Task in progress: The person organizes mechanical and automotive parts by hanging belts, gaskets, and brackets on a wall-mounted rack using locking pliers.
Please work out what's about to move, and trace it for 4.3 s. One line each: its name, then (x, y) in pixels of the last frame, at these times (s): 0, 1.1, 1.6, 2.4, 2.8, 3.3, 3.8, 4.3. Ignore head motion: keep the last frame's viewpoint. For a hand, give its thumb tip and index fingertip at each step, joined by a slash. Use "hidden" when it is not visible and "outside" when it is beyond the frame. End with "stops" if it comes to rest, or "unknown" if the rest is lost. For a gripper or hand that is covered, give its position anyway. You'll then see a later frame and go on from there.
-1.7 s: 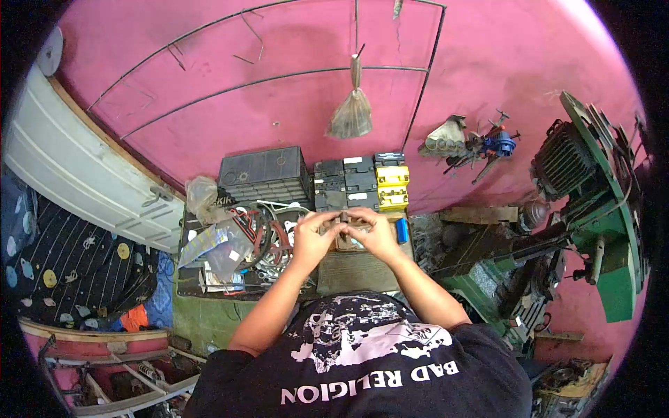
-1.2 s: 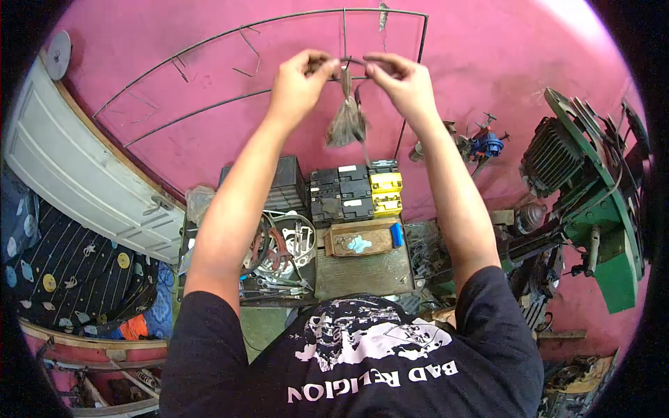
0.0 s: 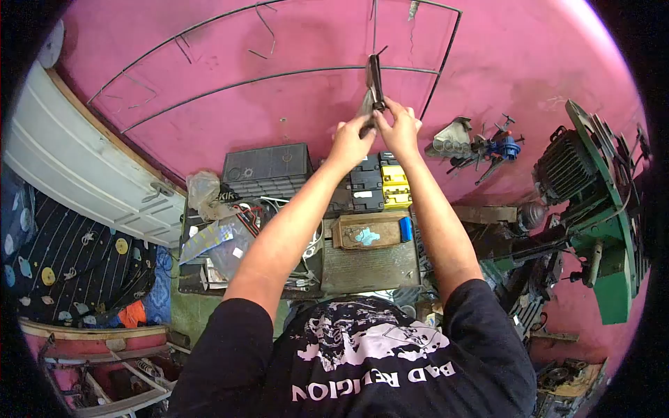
black strap clamp tool: (376, 92) (373, 76) (373, 76) (373, 76) hidden hidden hidden hidden
black band clamp tool with metal end: hidden (260, 227) (258, 220) (294, 182) (378, 96) (371, 89) (370, 105) (370, 105)
left hand: (375, 131)/(374, 115) (259, 226)/(255, 214) (259, 224)/(256, 218) (286, 183)/(282, 170) (370, 67)/(367, 54) (366, 79)/(362, 69) (342, 181)/(340, 165) (263, 241)/(259, 233)
right hand: (374, 115)/(380, 98) (266, 223)/(258, 213) (263, 218)/(259, 209) (297, 188)/(307, 168) (387, 72)/(402, 59) (373, 78)/(380, 69) (349, 174)/(349, 159) (276, 240)/(274, 230)

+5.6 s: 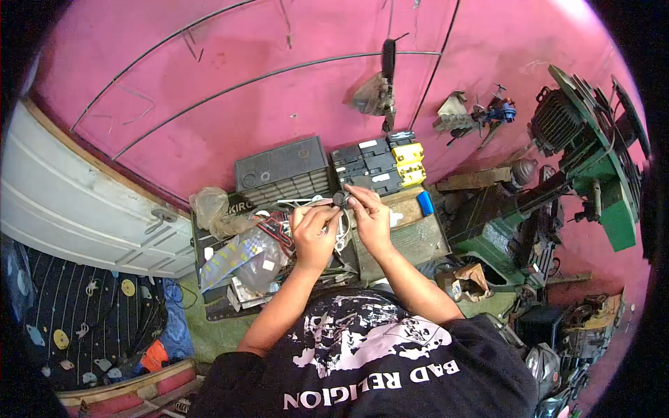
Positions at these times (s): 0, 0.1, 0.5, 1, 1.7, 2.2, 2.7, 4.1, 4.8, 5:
small round black part with zip tie: (340, 199) (352, 193) (406, 174) (435, 65) (389, 52) stops
black toothed drive belt: (284, 236) (284, 236) (284, 236) (284, 236) (284, 236) (284, 236) (284, 236) (280, 220) (298, 231) (297, 231)
clear plastic parts bag: (260, 262) (260, 262) (260, 262) (260, 262) (260, 262) (260, 262) (260, 262) (247, 246) (254, 236) (255, 258)
left hand: (339, 216)/(335, 212) (351, 212)/(348, 209) (401, 175)/(391, 174) (429, 56)/(422, 49) (382, 43)/(377, 46) (355, 142)/(349, 144) (300, 278)/(285, 264) (243, 259)/(237, 248) (262, 248)/(263, 234) (262, 237)/(266, 225)
right hand: (350, 201)/(346, 186) (363, 196)/(360, 184) (413, 161)/(411, 155) (428, 49)/(424, 41) (393, 39)/(390, 36) (408, 107)/(409, 97) (321, 257)/(316, 249) (323, 217)/(312, 205) (335, 258)/(334, 246) (339, 253)/(337, 244)

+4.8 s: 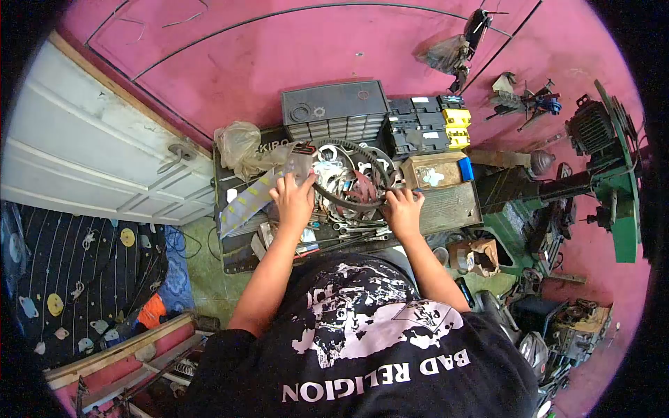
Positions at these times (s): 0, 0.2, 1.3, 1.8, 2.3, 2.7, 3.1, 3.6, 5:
black toothed drive belt: (351, 176) (357, 175) (473, 44) (459, 49) (464, 42) stops
reddish-brown sanding belt: hidden hidden hidden hidden hidden (368, 192) (366, 184) (389, 162) (389, 168)
clear plastic parts bag: (292, 178) (291, 203) stops
left hand: (310, 191)/(314, 174) (317, 177)/(325, 164) (437, 34)/(425, 36) (426, 101)/(419, 88) (385, 206)/(374, 196) (366, 217)/(362, 212) (365, 206)/(363, 196) (370, 192)/(373, 179) (347, 188)/(342, 177)
right hand: (385, 209)/(387, 196) (396, 204)/(397, 194) (517, 44)/(511, 42) (490, 80)/(499, 68) (406, 212)/(399, 195) (367, 208)/(367, 182) (370, 198)/(369, 169) (383, 187)/(381, 164) (416, 164)/(417, 158)

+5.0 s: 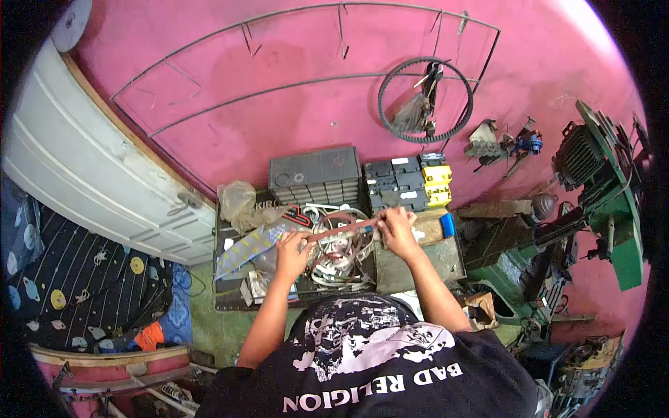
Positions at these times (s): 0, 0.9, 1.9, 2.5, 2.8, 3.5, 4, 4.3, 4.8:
reddish-brown sanding belt: (343, 229) (349, 88) (354, 85) stops
reddish-brown sanding belt: hidden hidden hidden (350, 228) (352, 216) (355, 199) (360, 40) (350, 79) (348, 94)
left hand: (314, 245)/(310, 236) (303, 89)/(288, 91) (348, 155)/(342, 152) (346, 237)/(346, 233) (337, 224)/(337, 219) (320, 211)/(321, 208) (306, 43)/(298, 44) (320, 87)/(314, 85) (340, 126)/(334, 123)
right hand: (377, 225)/(378, 219) (395, 73)/(397, 58) (358, 139)/(361, 123) (354, 235)/(352, 228) (370, 219)/(368, 213) (385, 200)/(385, 193) (397, 25)/(404, 26) (374, 78)/(374, 76) (363, 122)/(369, 119)

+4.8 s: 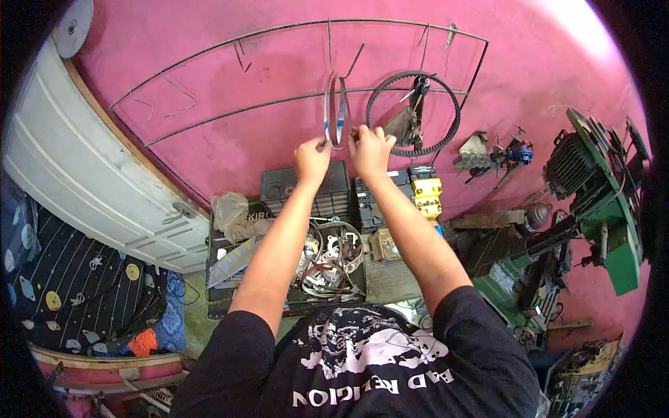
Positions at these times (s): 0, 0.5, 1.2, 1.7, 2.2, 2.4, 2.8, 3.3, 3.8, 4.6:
reddish-brown sanding belt: hidden (330, 266) (322, 252) (336, 246) (333, 245) (336, 230) (342, 89) (335, 108) stops
left hand: (328, 141)/(323, 138) (321, 260)/(314, 248) (298, 261)/(295, 257) (320, 254)/(322, 247) (321, 258)/(322, 246) (306, 251)/(305, 235) (306, 94)/(298, 83) (311, 128)/(306, 123) (324, 278)/(324, 269) (312, 272)/(310, 269)
right hand: (351, 137)/(357, 134) (336, 264)/(341, 252) (354, 253)/(351, 246) (355, 246)/(359, 223) (353, 244)/(355, 240) (373, 225)/(377, 221) (386, 67)/(392, 66) (358, 110)/(365, 103) (330, 278)/(327, 263) (335, 259)/(340, 257)

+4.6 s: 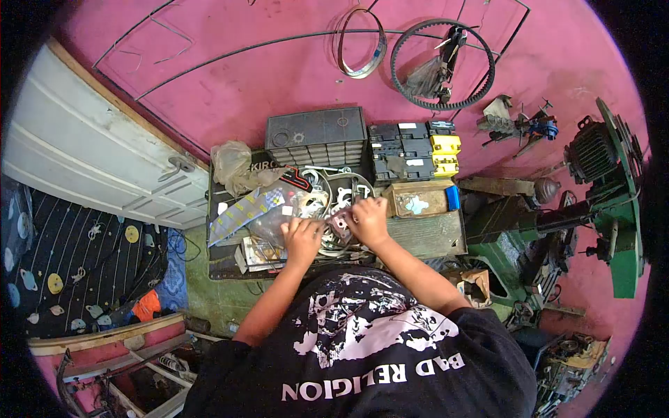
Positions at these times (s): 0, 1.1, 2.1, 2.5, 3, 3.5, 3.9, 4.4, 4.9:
reddish-brown sanding belt: (337, 223) (365, 44) (358, 42) stops
dark brown sanding belt: hidden (365, 210) (368, 211) (366, 200) (365, 188) stops
left hand: (322, 228)/(320, 225) (334, 64)/(327, 64) (362, 214)/(359, 202) (334, 204)/(330, 199) (330, 199)/(323, 186) (318, 194)/(319, 184) (312, 185)/(321, 179) (324, 193)/(316, 182) (329, 203)/(324, 202)
right hand: (348, 215)/(354, 213) (393, 52)/(395, 48) (373, 208)/(373, 204) (388, 197)/(388, 190) (396, 188)/(401, 182) (403, 185)/(404, 180) (408, 190)/(409, 177) (405, 188)/(394, 190) (382, 205)/(398, 191)

